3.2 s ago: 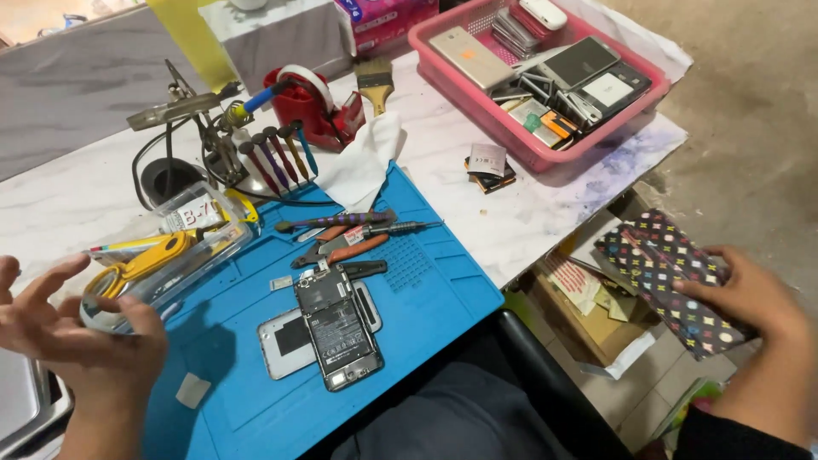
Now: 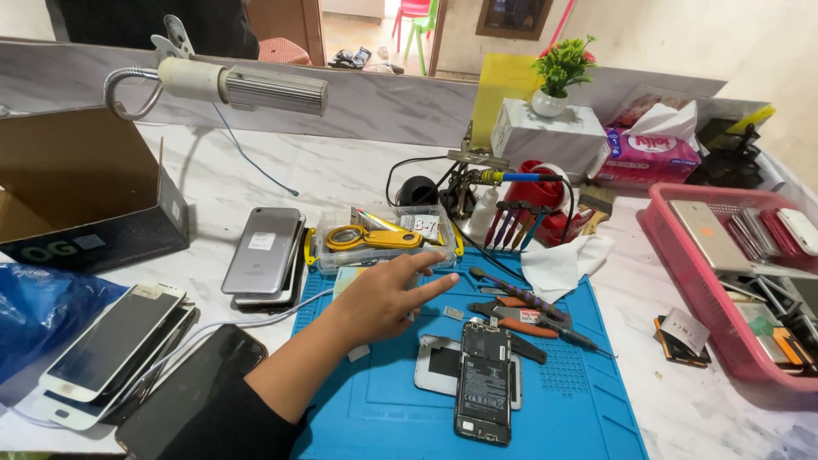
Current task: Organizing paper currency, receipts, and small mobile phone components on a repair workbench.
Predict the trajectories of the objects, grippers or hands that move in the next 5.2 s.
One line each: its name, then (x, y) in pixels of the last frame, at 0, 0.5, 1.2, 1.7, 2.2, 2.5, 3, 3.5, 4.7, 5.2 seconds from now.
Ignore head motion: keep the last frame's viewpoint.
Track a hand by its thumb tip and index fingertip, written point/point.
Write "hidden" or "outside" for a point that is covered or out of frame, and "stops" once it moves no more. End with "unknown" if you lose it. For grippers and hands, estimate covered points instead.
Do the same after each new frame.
black zippered pouch with wrist strap: hidden hidden (494, 286) (464, 291) (459, 283) (465, 284) (462, 288) (457, 283) (457, 310) (462, 326)
left hand: (414, 294)/(454, 277) (419, 297)/(458, 283) (451, 314)/(459, 288) (440, 288)/(444, 283) (435, 285)/(441, 275) (435, 286)/(443, 276) (442, 288)/(447, 280) (441, 290)/(448, 280) (455, 314)/(461, 284) (448, 306)/(465, 293)

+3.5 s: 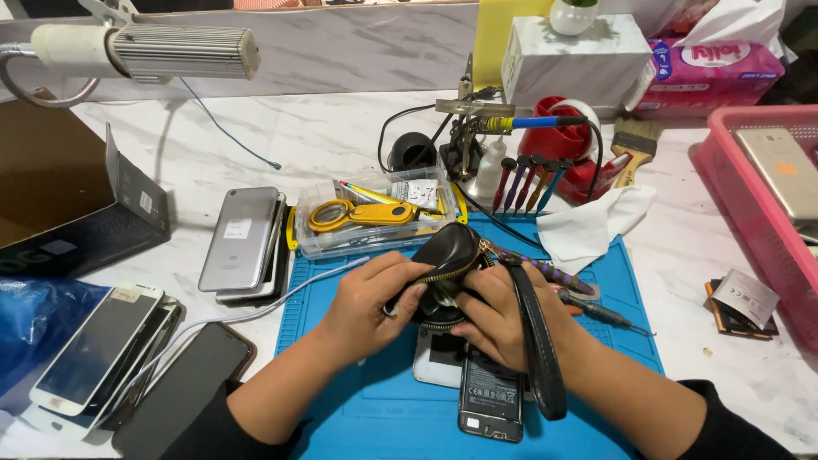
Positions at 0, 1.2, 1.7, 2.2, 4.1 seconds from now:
black zippered pouch with wrist strap: (447, 273) (439, 318) (449, 333) (433, 303) outside
left hand: (424, 286)/(435, 272) (432, 328)/(441, 288) (423, 319)/(445, 300) (413, 279)/(430, 270) (404, 261)/(405, 207)
right hand: (452, 333)/(460, 303) (484, 304)/(513, 295) (505, 266)/(503, 264) (512, 311)/(522, 303) outside

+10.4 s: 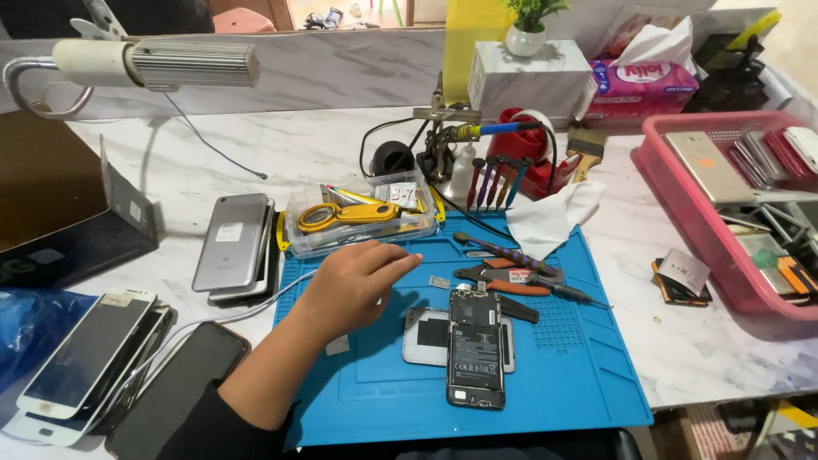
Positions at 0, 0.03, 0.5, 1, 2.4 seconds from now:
black wallet with colorful monogram pattern: hidden hidden hidden (600, 328) (615, 349)
left hand: (387, 270)/(416, 267) (387, 269)/(418, 265) (403, 292)/(441, 279) (414, 297)/(442, 282) (526, 397)/(549, 400)

